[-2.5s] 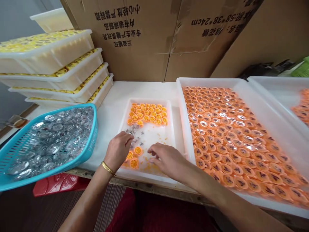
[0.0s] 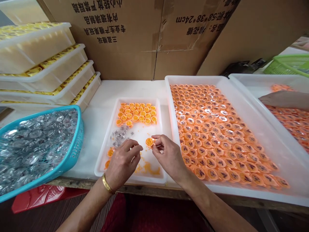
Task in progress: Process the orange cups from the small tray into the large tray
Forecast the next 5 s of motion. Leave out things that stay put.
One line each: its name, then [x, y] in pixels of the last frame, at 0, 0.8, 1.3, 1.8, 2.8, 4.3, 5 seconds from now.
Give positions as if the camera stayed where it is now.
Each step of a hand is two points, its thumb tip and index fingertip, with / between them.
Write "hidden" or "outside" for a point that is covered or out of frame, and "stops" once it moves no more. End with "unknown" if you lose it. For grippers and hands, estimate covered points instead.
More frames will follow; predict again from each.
orange cup: [150, 142] [151, 142] [152, 141] [154, 142] [152, 138] [159, 140] [198, 158]
small clear plastic lid: hidden hidden hidden hidden [144, 138] [159, 140] [198, 158]
left hand: [137, 150]/[145, 149] [140, 145]/[144, 141] [137, 159]/[138, 157] [140, 160]/[140, 164] [143, 139]/[142, 139] [159, 142]/[152, 142] [151, 147]/[150, 148]
right hand: [155, 145]/[156, 146] [154, 145]/[157, 147] [153, 143]/[158, 142] [159, 140]/[160, 139] [155, 140]/[157, 135] [159, 140]/[158, 138] [199, 154]/[195, 153]

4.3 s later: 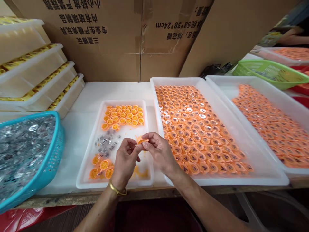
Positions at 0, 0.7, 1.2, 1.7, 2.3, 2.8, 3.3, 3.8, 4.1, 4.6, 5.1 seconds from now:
orange cup: [142, 142] [181, 155] [179, 157] hidden hidden hidden hidden hidden hidden hidden hidden
orange cup: hidden hidden [132, 123] [132, 123] [132, 122] [128, 137] [129, 141] [126, 142] [126, 142] [125, 142] [130, 142]
small clear plastic lid: [142, 142] [181, 154] [178, 156] hidden hidden hidden hidden hidden hidden hidden hidden
small clear plastic lid: hidden hidden hidden hidden hidden [116, 144] [115, 144] [119, 144] [125, 143] [126, 141] [131, 141]
left hand: [142, 143]/[136, 145] [135, 150]/[135, 151] [104, 140]/[107, 140] [118, 143]/[119, 142] [123, 143]/[123, 147] [117, 142]/[115, 138] [115, 143]/[113, 140] [118, 142]/[118, 139] [126, 142]/[126, 138] [127, 138]/[127, 138] [131, 140]/[131, 140]
right hand: [142, 142]/[141, 140] [181, 151]/[178, 150] [179, 150]/[177, 146] [127, 138]/[126, 137] [134, 126]/[133, 121] [126, 139]/[133, 133] [133, 137]/[129, 138] [133, 140]/[133, 142] [132, 143]/[131, 144] [130, 144]/[131, 145] [130, 142]/[131, 138]

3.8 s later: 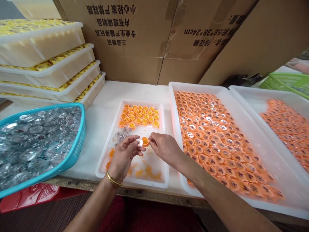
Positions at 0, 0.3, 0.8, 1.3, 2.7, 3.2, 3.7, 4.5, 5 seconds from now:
orange cup: [145, 141] [147, 142] [146, 142] [153, 142] hidden hidden hidden hidden hidden
orange cup: [125, 169] [125, 169] [125, 169] [125, 169] [125, 169] [126, 169] [138, 156] [151, 152] [153, 148]
small clear plastic lid: [141, 142] [146, 142] [146, 141] [152, 142] hidden hidden hidden hidden hidden
left hand: [141, 140]/[139, 137] [148, 141]/[146, 138] [149, 138]/[146, 138] [153, 141]/[152, 140] [126, 149]/[128, 150] [122, 161]/[123, 165] [136, 149]/[136, 156] [151, 150]/[149, 150] [140, 155]/[144, 150]
right hand: [151, 140]/[151, 142] [151, 144]/[150, 145] [150, 144]/[151, 146] [153, 142]/[153, 138] [215, 164]/[214, 158] [135, 173]/[135, 175] [143, 156]/[145, 158] [160, 156]/[155, 157] [156, 150]/[160, 153]

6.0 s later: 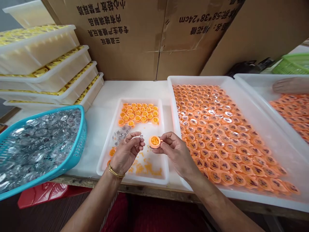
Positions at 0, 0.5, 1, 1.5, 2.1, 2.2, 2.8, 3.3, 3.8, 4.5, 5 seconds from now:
orange cup: [154, 141] [154, 141] [156, 140] [156, 140] [157, 138] [156, 139] [156, 139] [157, 138] [156, 138] [159, 140] [210, 138]
small clear plastic lid: [141, 137] [143, 144] [145, 141] [146, 141] [144, 138] [142, 138] [155, 139] [157, 138] [156, 138] [158, 139] [210, 137]
left hand: [142, 139]/[141, 134] [143, 137]/[141, 138] [143, 138]/[141, 138] [145, 139]/[146, 135] [140, 138]/[140, 135] [140, 138]/[140, 135] [153, 138]/[152, 136] [155, 137]/[152, 138] [156, 139]/[154, 140] [158, 140]/[155, 141] [151, 145]/[149, 139]
right hand: [158, 140]/[161, 140] [157, 140]/[161, 140] [160, 139]/[162, 138] [159, 138]/[162, 138] [160, 138]/[162, 138] [160, 138]/[162, 139] [160, 139]/[162, 139] [156, 142]/[160, 140] [158, 141]/[157, 138] [160, 141]/[160, 135] [210, 139]/[203, 133]

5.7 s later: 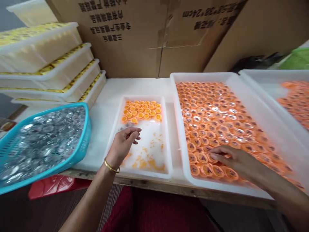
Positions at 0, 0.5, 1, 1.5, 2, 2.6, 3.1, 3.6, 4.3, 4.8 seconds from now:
orange cup: hidden [123, 154] [134, 154] [139, 152] [153, 145] [152, 147] [153, 147] [156, 140] [156, 143] [152, 140]
left hand: [139, 131]/[141, 131] [123, 157]/[122, 152] [133, 151]/[130, 154] [139, 153]/[139, 152] [142, 151]/[145, 148] [150, 146]/[150, 147] [151, 144]/[150, 147] [132, 142]/[135, 145] [142, 138]/[143, 138] [140, 136]/[142, 134]
right hand: [211, 152]/[209, 155] [160, 152]/[157, 150] [140, 160]/[138, 153] [142, 156]/[142, 154] [153, 147]/[154, 143] [153, 150]/[150, 146] [153, 149]/[150, 146] [154, 144]/[152, 137] [155, 146]/[151, 135] [152, 144]/[149, 135]

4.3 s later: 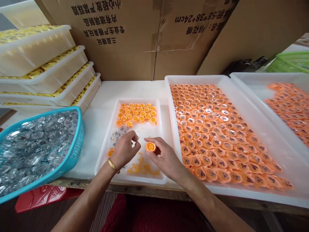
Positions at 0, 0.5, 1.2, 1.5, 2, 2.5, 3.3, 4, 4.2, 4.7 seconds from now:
orange cup: [151, 147] [147, 145] [149, 144] [150, 144] [152, 144] [150, 144] [217, 142] [243, 179] [243, 177] [225, 177]
small clear plastic lid: [137, 139] [135, 143] [148, 143] [149, 144] [152, 144] [150, 143] [217, 142] [243, 178] [243, 176] [225, 176]
left hand: [137, 142]/[138, 142] [134, 141]/[136, 138] [151, 140]/[149, 137] [152, 141]/[149, 141] [153, 141]/[148, 143] [152, 140]/[148, 138] [150, 146]/[149, 142] [153, 154]/[152, 151] [152, 155]/[151, 151] [150, 153]/[151, 153]
right hand: [149, 150]/[145, 139] [146, 148]/[144, 139] [148, 147]/[146, 138] [150, 148]/[148, 133] [150, 147]/[148, 133] [151, 148]/[150, 131] [219, 142]/[212, 137] [245, 174]/[236, 172] [240, 174]/[234, 172] [231, 174]/[229, 175]

